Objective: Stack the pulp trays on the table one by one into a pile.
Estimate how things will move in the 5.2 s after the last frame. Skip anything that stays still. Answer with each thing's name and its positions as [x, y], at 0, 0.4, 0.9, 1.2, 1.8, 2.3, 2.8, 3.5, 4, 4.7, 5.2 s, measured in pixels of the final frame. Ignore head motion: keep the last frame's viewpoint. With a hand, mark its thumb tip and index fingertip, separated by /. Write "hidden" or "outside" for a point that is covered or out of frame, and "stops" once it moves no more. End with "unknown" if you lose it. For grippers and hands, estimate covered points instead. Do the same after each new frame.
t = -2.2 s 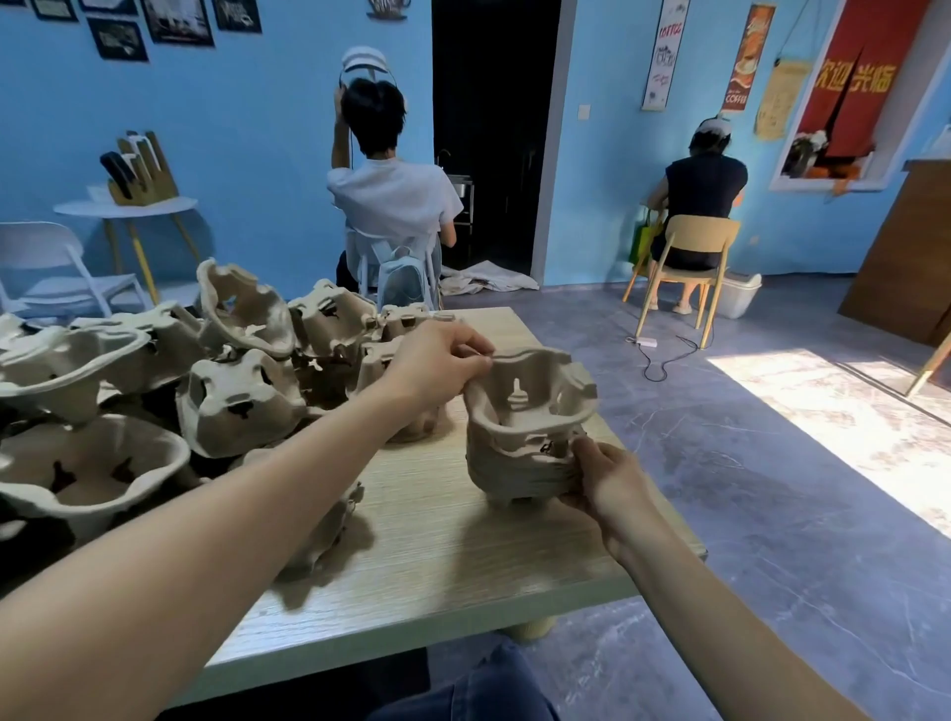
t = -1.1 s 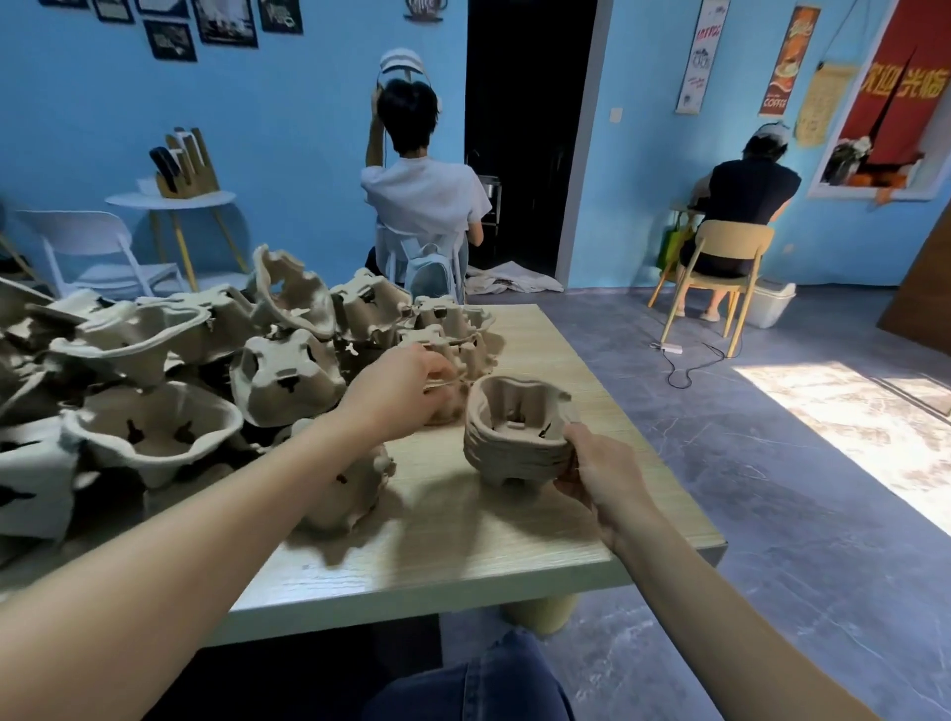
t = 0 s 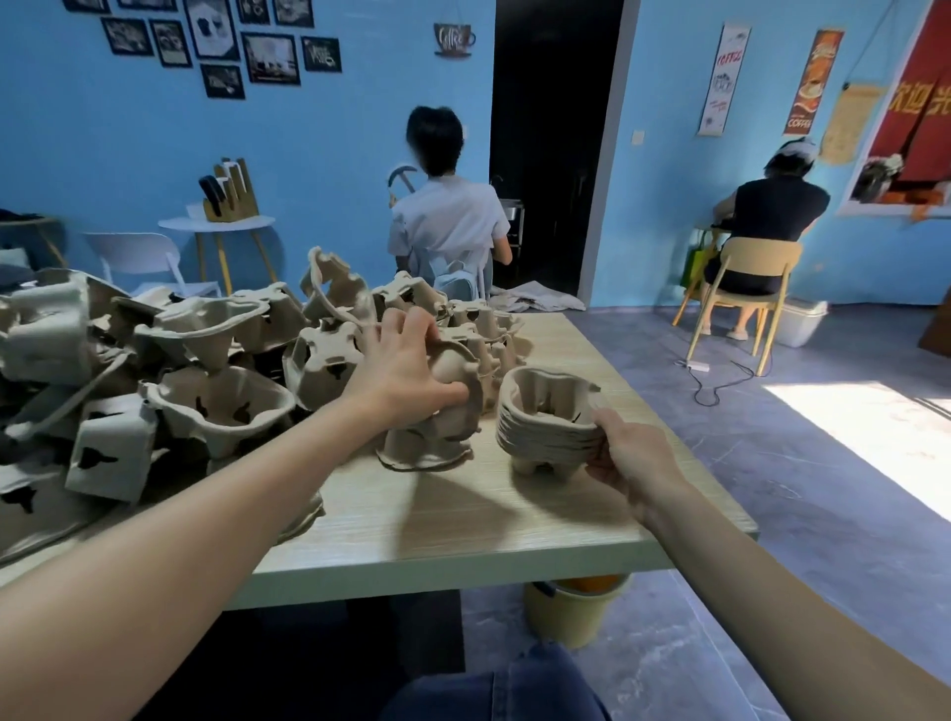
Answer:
stack of nested pulp trays: [547, 436] [575, 440] [580, 441] [581, 441] [586, 447] [589, 447] [597, 450] [549, 430] [554, 435] [562, 440] [563, 441]
pulp cup tray: [550, 398] [576, 403] [582, 404] [583, 405] hidden hidden hidden hidden hidden hidden hidden
pulp cup tray: [449, 389] [481, 438] [475, 445] [498, 347] [594, 373] [607, 393] [600, 409] [550, 395] [557, 399] [565, 404] [566, 405]
pulp cup tray: [421, 444] [421, 444] [421, 444] [421, 444] [421, 444] [421, 444] [421, 444] [432, 423] [439, 428] [469, 416] [466, 363]
left hand: [463, 385]/[435, 336] [510, 422]/[468, 396] [474, 419]/[473, 426] [492, 324]/[495, 321] [602, 396]/[604, 396] [618, 396]/[586, 397] [616, 424]/[593, 436] [440, 431]/[427, 390] [425, 398]/[428, 394] [483, 465]/[460, 403] [445, 320]/[449, 342]
right hand: [592, 407]/[589, 436] [621, 413]/[621, 439] [625, 412]/[627, 437] [628, 413]/[630, 440] [625, 416]/[621, 440] [628, 413]/[623, 439] [641, 405]/[621, 431] [583, 402]/[582, 427] [590, 412]/[591, 435] [599, 420]/[597, 441] [598, 420]/[598, 439]

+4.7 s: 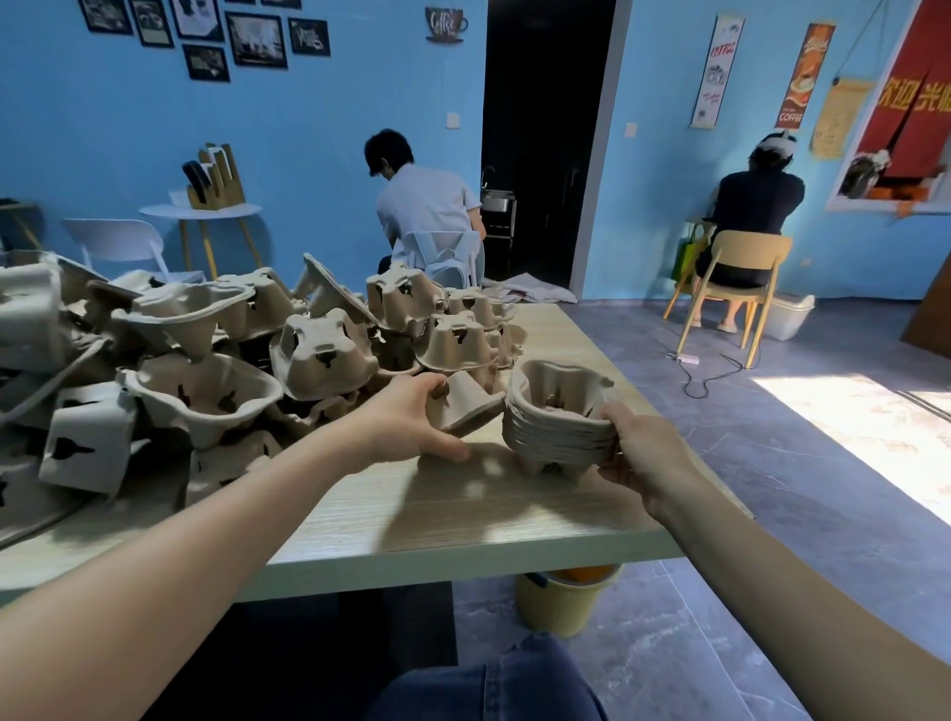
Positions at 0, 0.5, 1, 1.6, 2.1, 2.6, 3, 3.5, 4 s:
stack of nested pulp trays: [559, 430] [559, 430] [559, 432] [558, 431] [558, 414] [565, 397] [574, 399] [582, 420] [572, 418]
pulp cup tray: [465, 403] [461, 348] [574, 348] [568, 387] [561, 362] [571, 342] [581, 346] [591, 370] [580, 365]
pulp cup tray: [455, 342] [455, 342] [455, 342] [455, 342] [477, 338] [473, 339] [486, 355] [514, 401] [488, 397]
left hand: [478, 454]/[455, 392] [439, 306]/[444, 328] [545, 306]/[549, 301] [537, 362]/[543, 368] [475, 334]/[470, 308] [475, 338]/[462, 310] [486, 343]/[469, 319] [515, 367]/[512, 379] [471, 392]/[472, 378]
right hand: [596, 408]/[594, 430] [595, 408]/[595, 428] [602, 391]/[594, 421] [615, 387]/[603, 415] [586, 389]/[598, 397] [590, 373]/[599, 384] [602, 385]/[608, 391] [618, 386]/[611, 415] [613, 380]/[608, 408]

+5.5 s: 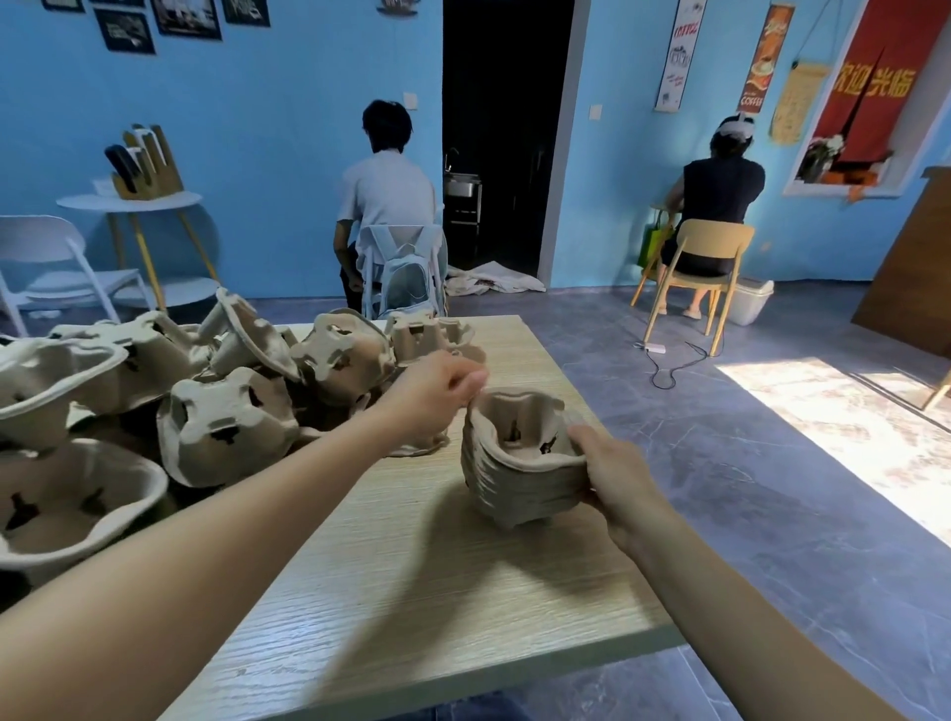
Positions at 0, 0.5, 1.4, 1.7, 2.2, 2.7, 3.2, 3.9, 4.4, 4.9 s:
stack of nested pulp trays: [523, 473] [539, 456] [540, 467] [543, 466] [542, 468] [532, 469] [530, 474] [531, 471] [505, 443] [503, 439]
pulp cup tray: [523, 428] [541, 414] [543, 425] [541, 424] [540, 428] [534, 427] hidden hidden hidden hidden
pulp cup tray: [422, 439] [416, 413] [438, 451] [461, 475] [465, 477] [403, 427] [558, 384] [542, 428] [503, 395] [497, 391]
pulp cup tray: [345, 357] [345, 357] [345, 357] [345, 357] [345, 357] [345, 357] [345, 357] [345, 357] [359, 354] [365, 343]
left hand: [485, 375]/[482, 388] [420, 429]/[409, 384] [430, 430]/[440, 430] [496, 479]/[477, 447] [507, 483]/[459, 444] [381, 378]/[383, 398] [525, 325]/[537, 313] [512, 383]/[527, 377] [373, 351]/[359, 306] [369, 340]/[343, 291]
right hand: [561, 424]/[565, 448] [583, 421]/[586, 446] [582, 434]/[581, 455] [582, 427]/[579, 465] [582, 429]/[574, 466] [576, 426]/[569, 463] [578, 424]/[558, 454] [571, 414]/[567, 451] [554, 400]/[545, 432] [548, 397]/[541, 430]

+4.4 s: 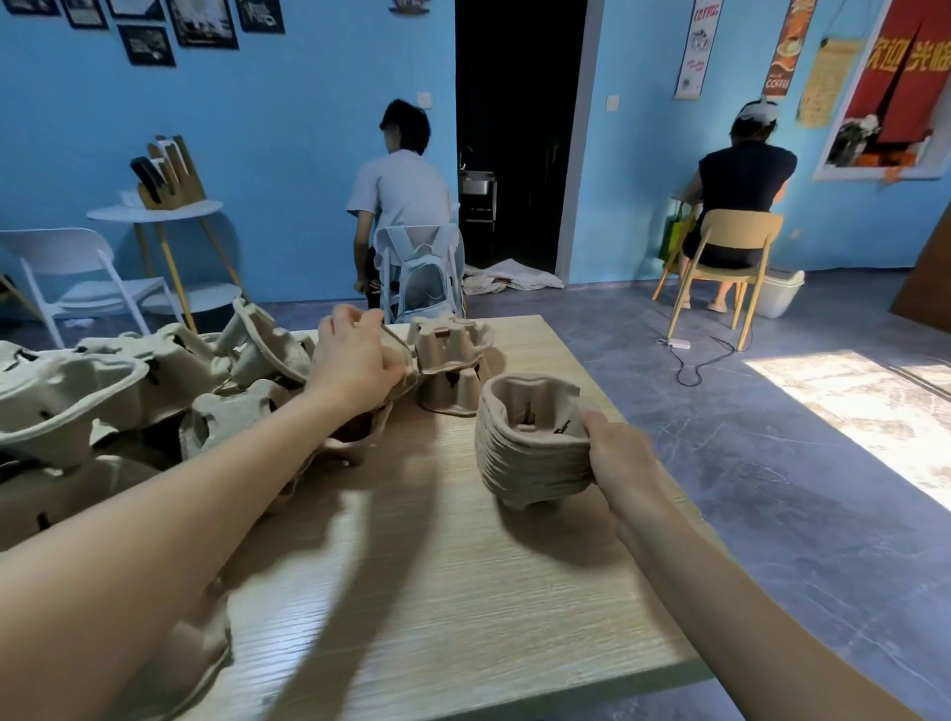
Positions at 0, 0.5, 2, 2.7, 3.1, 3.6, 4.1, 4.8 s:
stack of nested pulp trays: [533, 453] [531, 450] [565, 460] [564, 467] [568, 470] [564, 463] stops
pulp cup tray: [535, 409] [532, 405] [568, 417] hidden hidden hidden hidden hidden
pulp cup tray: [380, 364] [387, 353] [443, 434] [592, 393] [585, 400] [571, 418] stops
pulp cup tray: hidden hidden hidden [385, 386] [385, 386] [385, 386] [393, 374] [427, 309]
left hand: [394, 359]/[379, 313] [390, 348]/[363, 298] [400, 391]/[412, 392] [524, 374]/[522, 374] [525, 377]/[516, 375] [513, 387]/[496, 386] [395, 390]/[398, 386] [386, 284]/[391, 270]
right hand: [584, 408]/[575, 442] [577, 405]/[571, 440] [613, 424]/[607, 458] [614, 412]/[605, 458] [638, 400]/[599, 431] [620, 419]/[616, 436] stops

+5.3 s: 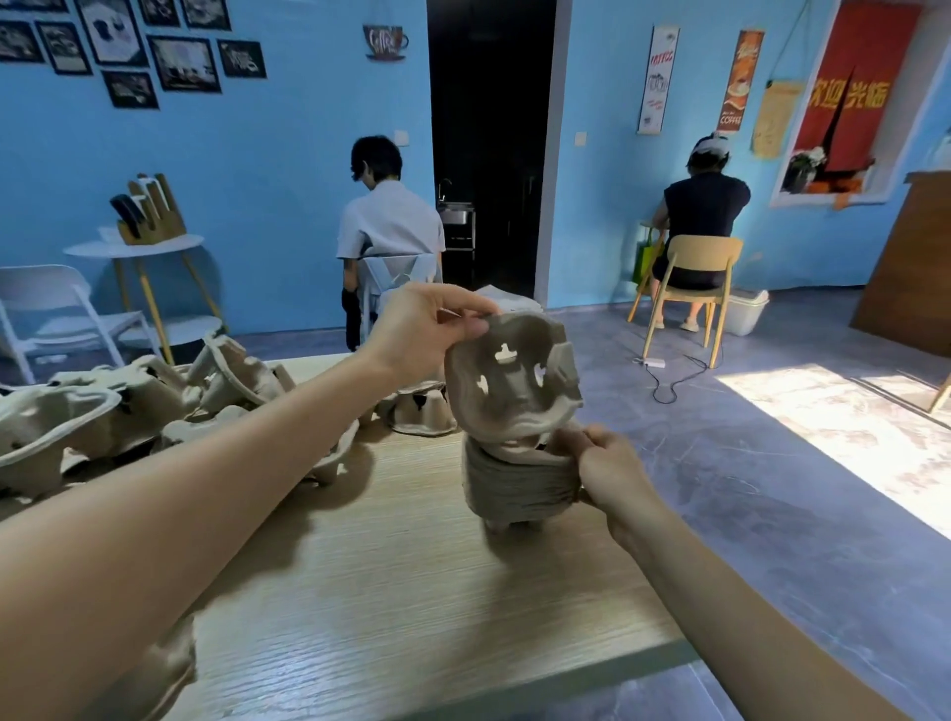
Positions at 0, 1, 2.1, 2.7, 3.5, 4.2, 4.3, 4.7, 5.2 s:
stack of nested pulp trays: [520, 479] [514, 468] [524, 438] stops
pulp cup tray: [513, 379] [512, 419] [520, 393] [520, 393] [523, 395] [525, 396] [525, 396] [525, 394] hidden
pulp cup tray: [406, 367] [406, 367] [421, 372] [431, 400] [421, 435] [429, 475] [430, 479] [458, 347] [531, 381]
left hand: [483, 325]/[498, 307] [424, 395]/[428, 392] [403, 400]/[407, 399] [435, 436]/[413, 375] [412, 426]/[398, 390] [413, 481]/[398, 451] [403, 478]/[397, 467] [419, 317]/[424, 316] [503, 347]/[509, 346]
right hand: [559, 422]/[550, 447] [548, 430]/[553, 444] [553, 411]/[554, 421] [554, 410]/[551, 421] [553, 405]/[553, 420] [556, 410]/[554, 423] [556, 410]/[554, 423] [563, 385]/[550, 419] [591, 387]/[566, 416]

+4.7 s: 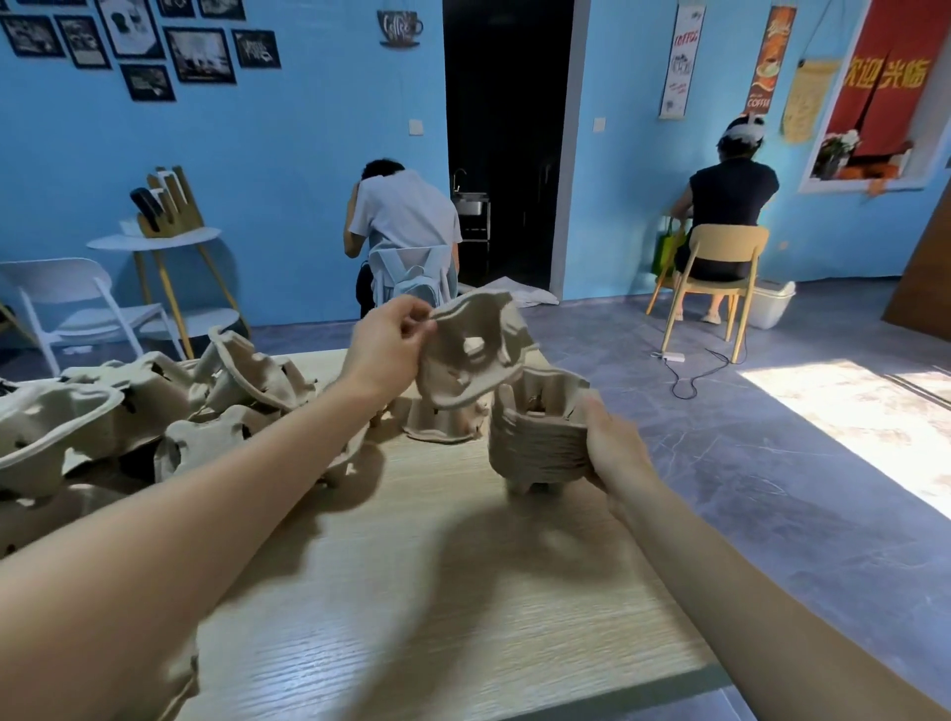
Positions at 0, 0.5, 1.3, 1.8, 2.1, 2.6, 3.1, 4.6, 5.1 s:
pulp cup tray: [473, 348] [546, 387] [544, 394] [543, 394] [544, 397] [544, 399] hidden hidden hidden
pulp cup tray: [441, 421] [441, 421] [455, 406] [442, 399] [437, 432] [422, 411] [542, 362] [531, 382] [535, 394]
pulp cup tray: [437, 357] [437, 357] [437, 357] [437, 357] [437, 357] [437, 357] hidden [462, 392] [438, 426]
left hand: [432, 313]/[437, 312] [520, 345]/[527, 343] [446, 417]/[435, 382] [428, 380]/[421, 381] [439, 399]/[433, 417] [403, 370]/[405, 383] [507, 306]/[507, 314] [452, 404]/[458, 398] [394, 425]/[405, 408]
right hand: [584, 386]/[569, 421] [614, 388]/[587, 418] [587, 397]/[578, 419] [584, 398]/[577, 419] [585, 407]/[577, 426] [587, 405]/[579, 429] [583, 398]/[570, 419] [582, 390]/[588, 407] [582, 393]/[587, 415]

